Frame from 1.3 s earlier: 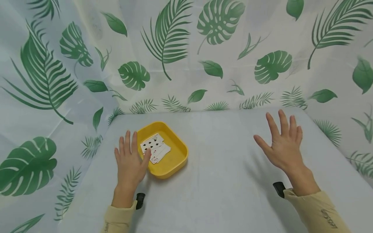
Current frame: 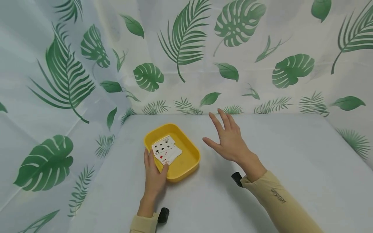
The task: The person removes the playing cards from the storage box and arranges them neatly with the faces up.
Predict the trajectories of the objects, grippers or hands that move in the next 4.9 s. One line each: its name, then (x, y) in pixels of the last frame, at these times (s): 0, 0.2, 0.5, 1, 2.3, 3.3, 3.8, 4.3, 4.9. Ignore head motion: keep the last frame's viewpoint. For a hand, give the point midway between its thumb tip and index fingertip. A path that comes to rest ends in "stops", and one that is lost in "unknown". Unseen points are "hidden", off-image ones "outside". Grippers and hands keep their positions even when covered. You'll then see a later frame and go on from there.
six of spades playing card: (163, 146) (163, 146) (163, 146) (163, 146) (158, 146) (157, 146) (159, 140) (184, 132) (210, 140)
right hand: (214, 126) (204, 125) (194, 125) (181, 123) (167, 143) (164, 144) (166, 138) (188, 134) (215, 141)

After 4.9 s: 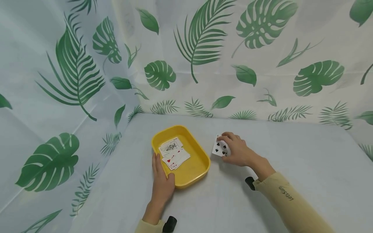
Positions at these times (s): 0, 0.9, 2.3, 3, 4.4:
right hand: (226, 148) (228, 155) (184, 131) (173, 140) (170, 149)

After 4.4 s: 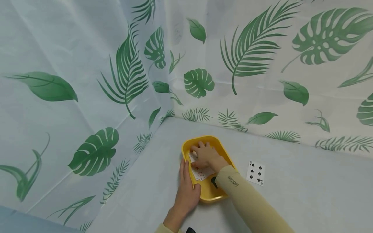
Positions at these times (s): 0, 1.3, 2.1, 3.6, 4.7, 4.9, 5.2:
joker playing card: (194, 157) (197, 155) (211, 153) (281, 187) (284, 184) stops
right hand: (197, 158) (200, 155) (213, 154) (283, 192) (267, 169) (259, 164) (246, 158)

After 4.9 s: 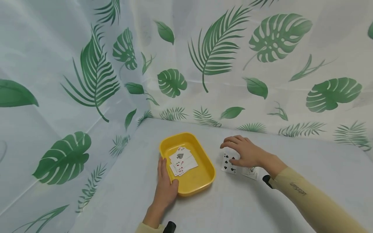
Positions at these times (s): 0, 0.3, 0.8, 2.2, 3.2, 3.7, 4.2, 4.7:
ace of spades playing card: (180, 156) (180, 156) (180, 156) (176, 157) (177, 153) (180, 151) (200, 156) (226, 158)
right hand: (231, 154) (219, 150) (198, 149) (180, 156) (181, 154) (184, 153) (204, 157) (229, 161)

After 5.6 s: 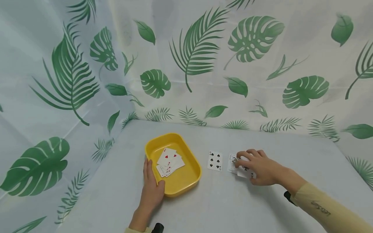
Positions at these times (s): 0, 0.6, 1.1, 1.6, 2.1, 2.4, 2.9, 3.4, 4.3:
ace of spades playing card: (244, 168) (257, 170) (256, 169) (252, 168) stops
right hand: (249, 172) (259, 174) (259, 172) (246, 157) (219, 144) (199, 141) (171, 148) (166, 155) (168, 161)

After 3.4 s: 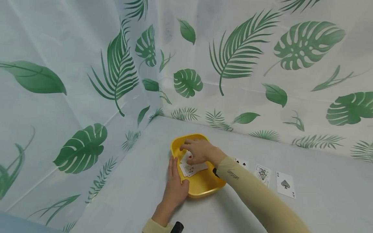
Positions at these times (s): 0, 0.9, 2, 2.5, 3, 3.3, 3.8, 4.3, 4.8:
two of hearts playing card: (188, 158) (188, 158) (199, 156) (230, 164) (242, 188) (239, 196) (235, 200) (233, 202) (235, 199)
right hand: (190, 156) (191, 162) (203, 160) (232, 166) (246, 187) (242, 197) (239, 202) (238, 204) (242, 175)

